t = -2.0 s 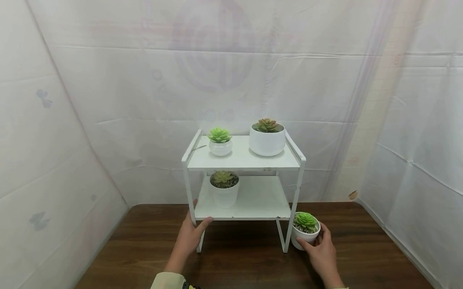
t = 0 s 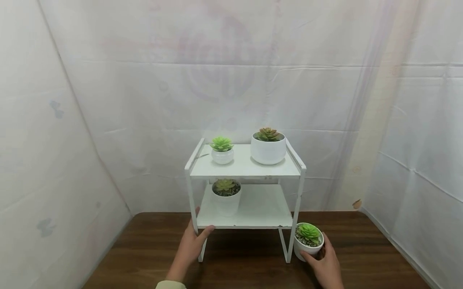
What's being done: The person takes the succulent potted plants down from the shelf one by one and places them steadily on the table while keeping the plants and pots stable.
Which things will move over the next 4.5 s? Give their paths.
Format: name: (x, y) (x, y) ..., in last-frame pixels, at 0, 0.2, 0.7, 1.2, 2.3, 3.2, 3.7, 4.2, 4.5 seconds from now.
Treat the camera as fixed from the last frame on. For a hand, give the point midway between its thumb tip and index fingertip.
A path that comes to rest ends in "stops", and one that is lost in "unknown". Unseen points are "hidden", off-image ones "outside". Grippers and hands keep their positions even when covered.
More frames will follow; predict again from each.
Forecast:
right hand: (307, 242) (308, 241) (310, 240) (313, 236) (310, 228) (294, 228) (288, 228) (278, 223) (270, 220)

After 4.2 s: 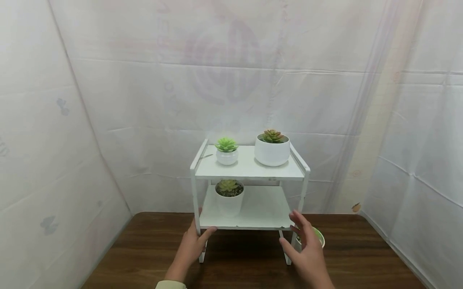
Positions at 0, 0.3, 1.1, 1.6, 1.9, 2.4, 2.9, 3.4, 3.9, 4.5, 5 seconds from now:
right hand: (281, 225) (273, 221) (263, 214) (257, 209) (254, 207) (247, 204) (242, 201) (239, 199) (236, 198) (232, 195) (230, 194)

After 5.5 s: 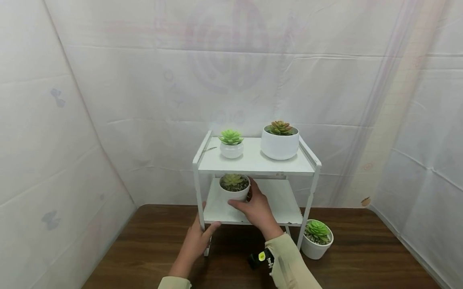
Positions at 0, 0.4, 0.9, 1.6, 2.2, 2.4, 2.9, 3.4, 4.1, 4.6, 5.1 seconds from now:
pale yellow-green succulent in tapered white pot: (234, 190) (235, 191) (238, 193) (242, 198) (248, 203) (249, 206) (256, 211) (265, 218) (276, 227) (285, 233) (294, 238)
right hand: (232, 188) (233, 189) (236, 191) (238, 196) (244, 199) (246, 202) (252, 208) (261, 215) (272, 225) (284, 231) (292, 237)

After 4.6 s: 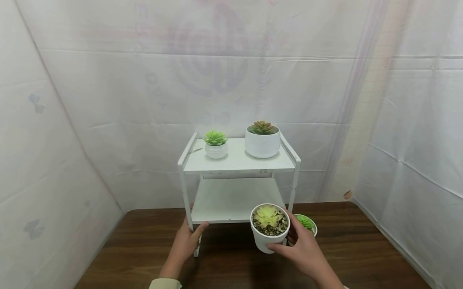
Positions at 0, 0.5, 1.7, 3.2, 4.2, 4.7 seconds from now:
pale yellow-green succulent in tapered white pot: (270, 228) (278, 232) (294, 239) (307, 249) (310, 255) (312, 258)
right hand: (268, 226) (277, 231) (294, 238) (308, 246) (311, 253) (312, 256)

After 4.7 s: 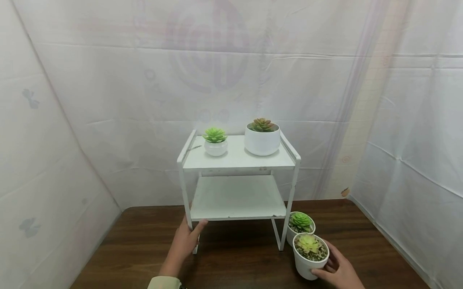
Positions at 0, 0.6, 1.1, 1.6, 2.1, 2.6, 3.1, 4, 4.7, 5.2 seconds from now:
right hand: (310, 252) (311, 257) (314, 261) (313, 261) (315, 257) (322, 242) (320, 226) (319, 203) (316, 188) (308, 178)

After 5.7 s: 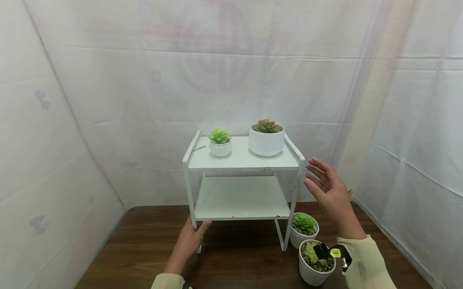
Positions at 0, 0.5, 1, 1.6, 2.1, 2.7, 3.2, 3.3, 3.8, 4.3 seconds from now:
right hand: (304, 171) (295, 161) (286, 158) (284, 159) stops

